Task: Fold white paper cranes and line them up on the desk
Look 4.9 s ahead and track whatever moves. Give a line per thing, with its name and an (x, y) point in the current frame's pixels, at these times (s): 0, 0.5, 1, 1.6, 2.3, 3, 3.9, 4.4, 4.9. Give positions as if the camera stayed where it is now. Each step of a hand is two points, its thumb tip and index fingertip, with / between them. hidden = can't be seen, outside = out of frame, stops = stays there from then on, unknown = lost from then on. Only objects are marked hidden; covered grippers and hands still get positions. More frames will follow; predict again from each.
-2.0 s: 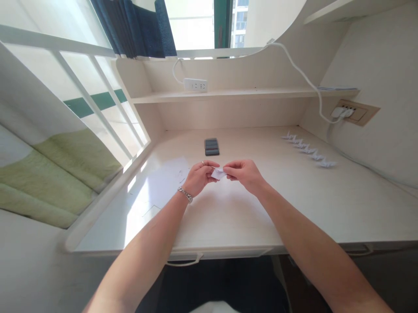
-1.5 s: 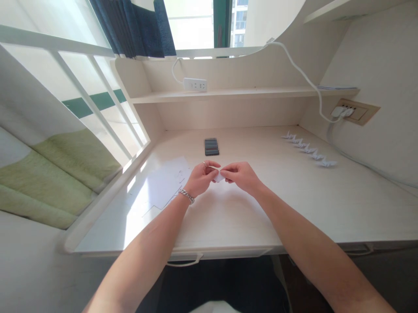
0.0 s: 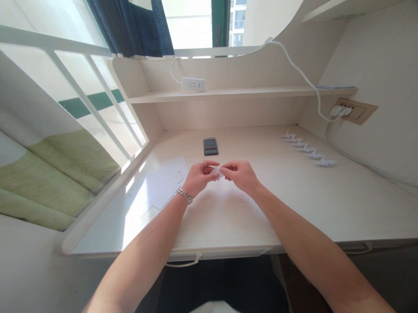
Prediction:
folded white paper: (217, 172) (218, 174) (217, 173) (218, 170) (218, 171) (220, 175) (221, 180) (236, 168) (224, 172)
left hand: (222, 176)/(219, 166) (220, 170)/(217, 165) (218, 170)/(215, 166) (216, 167)/(215, 170) (217, 168)/(216, 171) (220, 171)/(218, 174) (221, 175)/(221, 179) (218, 177)/(218, 181) (221, 173)/(225, 173)
right hand: (222, 171)/(220, 173) (220, 171)/(218, 174) (220, 171)/(221, 175) (225, 165)/(224, 168) (223, 168)/(223, 172) (225, 174)/(224, 177) (222, 172)/(223, 175) (235, 160)/(239, 163) (225, 164)/(226, 160)

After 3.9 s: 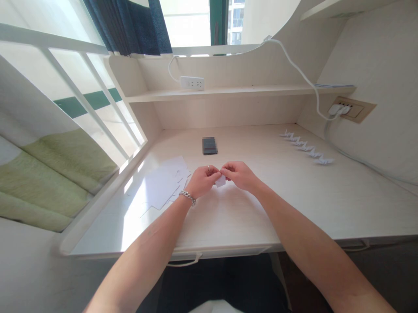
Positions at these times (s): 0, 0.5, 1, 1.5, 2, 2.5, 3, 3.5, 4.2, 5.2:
folded white paper: (221, 179) (235, 167) (223, 171) (218, 166) (221, 169) stops
left hand: (221, 174)/(220, 178) (217, 176)/(217, 180) (221, 172)/(225, 172) (218, 163)/(217, 171) (221, 170)/(220, 174) (220, 166)/(221, 170) (219, 166)/(219, 168) (219, 168)/(222, 170) (218, 166)/(219, 170) (217, 168)/(219, 167)
right hand: (221, 171)/(222, 174) (235, 159)/(238, 162) (224, 163)/(225, 159) (222, 167)/(221, 165) (224, 165)/(224, 168) (225, 167)/(222, 169) (226, 166)/(221, 167) (222, 165)/(221, 167) (223, 165)/(222, 165) (223, 165)/(220, 162)

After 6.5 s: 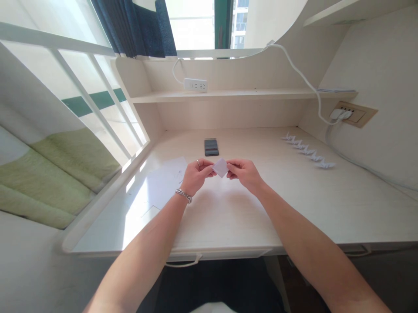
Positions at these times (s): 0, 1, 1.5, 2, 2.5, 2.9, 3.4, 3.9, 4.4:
folded white paper: (221, 168) (217, 174) (216, 172) (217, 173) (212, 170) (216, 173) stops
left hand: (215, 167)/(214, 167) (220, 173)/(218, 172) (220, 172)/(219, 171) (217, 161)/(218, 174) (215, 169)/(215, 167) (218, 172)/(215, 169) (219, 172)/(216, 166) (221, 169)/(220, 167) (223, 171)/(225, 171)
right hand: (225, 165)/(222, 165) (221, 172)/(220, 170) (222, 170)/(221, 170) (223, 171)/(223, 173) (216, 173)/(221, 169) (224, 173)/(219, 170) (221, 174)/(217, 169) (222, 168)/(221, 169) (221, 172)/(221, 171)

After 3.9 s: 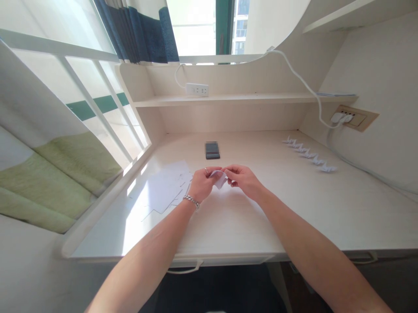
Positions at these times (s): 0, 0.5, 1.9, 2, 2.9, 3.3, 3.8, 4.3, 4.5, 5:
left hand: (223, 172)/(222, 170) (225, 175)/(226, 175) (224, 181)/(226, 184) (223, 182)/(223, 187) (220, 185)/(219, 192) (220, 186)/(219, 192) (219, 189)/(219, 193) (222, 185)/(221, 189) (221, 180)/(222, 183) (219, 181)/(222, 168)

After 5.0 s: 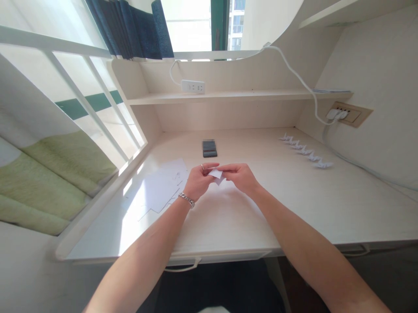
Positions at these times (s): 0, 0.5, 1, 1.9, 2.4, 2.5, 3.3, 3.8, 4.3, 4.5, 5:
folded white paper: (217, 176) (219, 176) (220, 175) (221, 174) (223, 173) (223, 174) (220, 175) (222, 185) (221, 186) (223, 184) (223, 183)
left hand: (216, 179)/(219, 166) (219, 179)/(219, 171) (220, 167)/(220, 171) (220, 171)/(220, 170) (221, 171)/(222, 171) (220, 171)/(221, 171) (221, 172)/(217, 173) (225, 184)/(221, 184) stops

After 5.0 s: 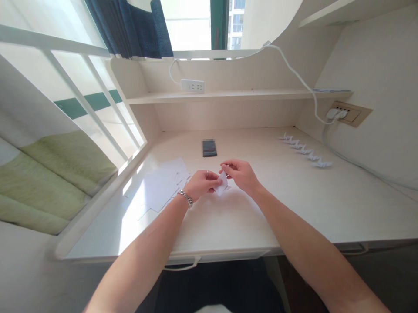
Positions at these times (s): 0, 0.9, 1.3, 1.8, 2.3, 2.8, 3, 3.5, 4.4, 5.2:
folded white paper: (223, 183) (219, 173) (219, 173) (220, 175) (218, 175) (220, 170) (222, 172) (223, 171) (220, 170) (219, 170)
left hand: (223, 182)/(221, 184) (225, 183)/(221, 168) (218, 172)/(220, 169) (218, 171)/(220, 169) (220, 171)/(216, 163) (221, 176)/(219, 175) (219, 171)/(218, 175) (213, 164)/(214, 163) (219, 170)/(216, 169) (217, 165)/(214, 167)
right hand: (222, 166)/(221, 166) (220, 170)/(223, 167) (221, 171)/(222, 168) (224, 172)/(223, 168) (219, 172)/(225, 171) (220, 173)/(224, 164) (219, 176)/(220, 171) (222, 165)/(226, 169) (223, 165)/(223, 169) (219, 169)/(218, 168)

